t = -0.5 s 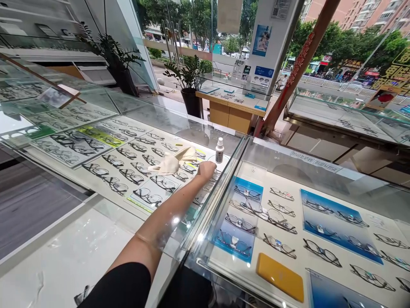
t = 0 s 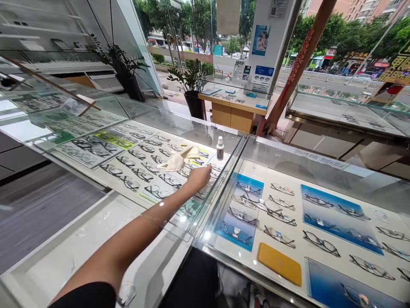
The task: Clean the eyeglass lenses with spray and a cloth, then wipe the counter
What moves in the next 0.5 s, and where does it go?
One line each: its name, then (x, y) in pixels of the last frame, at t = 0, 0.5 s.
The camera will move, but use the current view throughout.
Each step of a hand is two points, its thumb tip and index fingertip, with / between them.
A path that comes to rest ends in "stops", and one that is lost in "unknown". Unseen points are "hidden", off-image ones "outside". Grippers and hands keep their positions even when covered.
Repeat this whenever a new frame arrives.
left hand: (208, 174)/(210, 173) outside

